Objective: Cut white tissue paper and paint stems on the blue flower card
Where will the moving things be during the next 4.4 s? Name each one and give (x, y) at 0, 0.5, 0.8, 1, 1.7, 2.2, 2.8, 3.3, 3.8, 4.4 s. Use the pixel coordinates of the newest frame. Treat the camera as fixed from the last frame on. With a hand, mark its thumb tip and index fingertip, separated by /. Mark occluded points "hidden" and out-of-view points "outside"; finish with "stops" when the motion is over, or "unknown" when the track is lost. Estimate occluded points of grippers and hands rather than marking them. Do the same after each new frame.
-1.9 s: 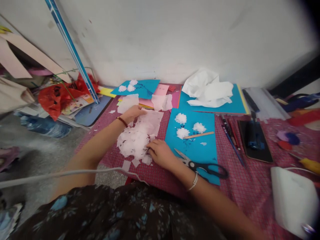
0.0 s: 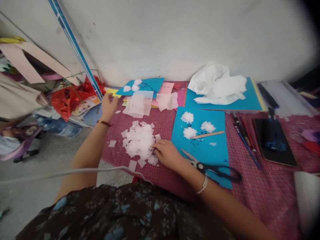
small white tissue square: (112, 143) (110, 150) (115, 148) (118, 147) (130, 136) stops
small white tissue square: (133, 165) (133, 165) (133, 165) (133, 165) (137, 168) (133, 160) (128, 150) hidden hidden hidden
left hand: (130, 97)/(127, 94) (123, 144)/(124, 141) (122, 144)/(121, 144) (127, 145)/(128, 144) (139, 166)/(143, 162) unknown
right hand: (166, 149)/(162, 148) (167, 150)/(160, 139) (183, 166)/(177, 155) (192, 178)/(185, 167) (205, 181)/(198, 178) unknown

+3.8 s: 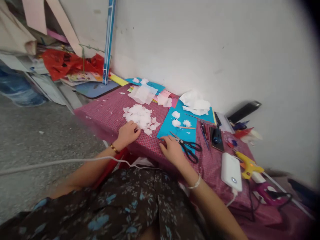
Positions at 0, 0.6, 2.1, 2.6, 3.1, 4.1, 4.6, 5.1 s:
left hand: (149, 128)/(146, 130) (146, 127)/(145, 130) (148, 127)/(145, 131) (143, 117)/(139, 122) (157, 99)/(158, 97) (188, 135)/(191, 136) unknown
right hand: (170, 143)/(169, 139) (160, 121)/(162, 117) (160, 119)/(161, 116) (162, 122)/(164, 119) (160, 118)/(161, 117) (187, 134)/(189, 136) (191, 145)/(189, 150) (199, 137)/(194, 141)

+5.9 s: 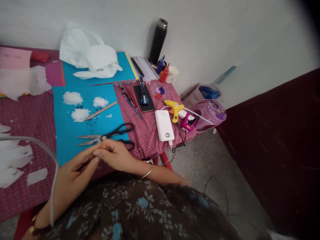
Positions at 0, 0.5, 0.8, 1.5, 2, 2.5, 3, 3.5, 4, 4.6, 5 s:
black-handled scissors: (107, 138) (107, 138) (107, 138) (110, 137) (110, 135) (108, 138) (107, 140) (112, 133) (128, 139) (131, 134) (132, 131)
small white tissue square: (37, 176) (37, 176) (37, 176) (37, 176) (37, 179) (19, 190) (33, 188) (27, 189) (55, 138) (45, 117) (48, 127)
tiny white tissue scrap: (109, 116) (109, 116) (109, 116) (109, 116) (109, 116) (109, 116) (109, 116) (109, 116) (109, 116) (113, 121) (104, 129)
left hand: (109, 158)/(113, 143) (106, 166)/(111, 154) (110, 175)/(115, 162) outside (51, 176)/(62, 164) (37, 185)/(36, 190) (50, 190)/(57, 172) (53, 185)/(50, 185) (77, 130)/(65, 132) (57, 115)/(58, 104) (86, 123)/(92, 121)
right hand: (102, 150)/(113, 154) (103, 162)/(110, 165) (108, 170)/(113, 172) (131, 142)/(124, 135) (132, 139)/(127, 130) (131, 139)/(126, 130) (134, 138)/(126, 130) (137, 131)/(135, 125) (151, 130)/(147, 126) (119, 115)/(120, 117) (102, 120)/(107, 122)

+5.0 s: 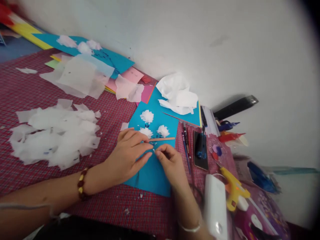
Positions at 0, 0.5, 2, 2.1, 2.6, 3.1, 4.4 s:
wooden craft stick: (162, 139) (162, 139) (162, 139) (162, 139) (162, 137) (155, 146) (164, 148)
tiny white tissue scrap: (154, 151) (150, 153) (148, 155) (149, 156) hidden hidden hidden
left hand: (159, 148)/(162, 148) (156, 146)/(156, 151) (157, 156)/(154, 162) (158, 156)/(152, 162) (155, 163)/(151, 164) (153, 150)/(150, 148) (155, 144)/(151, 144)
right hand: (167, 149)/(167, 153) (161, 151)/(161, 155) (159, 155)/(159, 157) (158, 155)/(158, 156) (168, 147)/(164, 140) (169, 146)/(166, 148) (170, 143)/(168, 144)

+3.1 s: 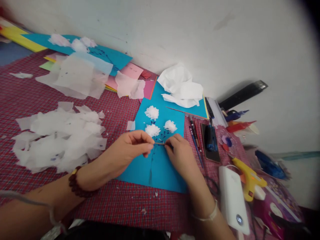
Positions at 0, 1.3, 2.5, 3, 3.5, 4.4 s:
wooden craft stick: (162, 143) (173, 146) (165, 158) (160, 163) (183, 153) (205, 150)
left hand: (164, 147)/(161, 146) (165, 141)/(161, 142) (167, 138)/(167, 152) (165, 143)/(158, 154) (117, 121)/(96, 119) (144, 131)/(147, 124)
right hand: (178, 142)/(175, 145) (179, 139)/(177, 141) (171, 144)/(167, 148) (168, 149)/(162, 145) (193, 139)/(189, 136) (216, 141)/(207, 137)

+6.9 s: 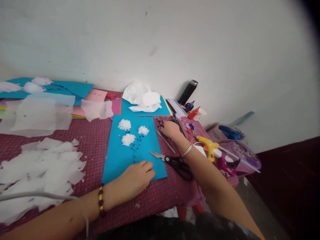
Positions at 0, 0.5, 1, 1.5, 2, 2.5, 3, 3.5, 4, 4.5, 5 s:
black patterned brush pen: (162, 125) (178, 143) (170, 149) (158, 153) (160, 155) (163, 155) (161, 156) (164, 157) (166, 158) (168, 153) (177, 150)
clear pen cap: hidden (161, 132) (170, 167) (142, 154) (148, 160) (149, 161) (150, 163) (154, 166) (154, 167) (125, 185) hidden
left hand: (158, 176)/(159, 179) (159, 179)/(159, 181) (159, 177)/(159, 180) (167, 192)/(162, 186) (155, 161)/(152, 160) (157, 162)/(151, 165) (159, 162)/(152, 165) (162, 165)/(153, 169) (163, 165)/(155, 170) (134, 182)/(124, 192) (160, 203)/(160, 197)
right hand: (170, 127)/(173, 124) (183, 137)/(176, 135) (184, 155)/(176, 150) (175, 144)/(164, 150) (170, 148)/(169, 153) (167, 152)/(165, 153) (166, 152)/(163, 156) (165, 153)/(167, 159) (165, 154)/(166, 160) (170, 148)/(172, 155) (178, 147)/(179, 148)

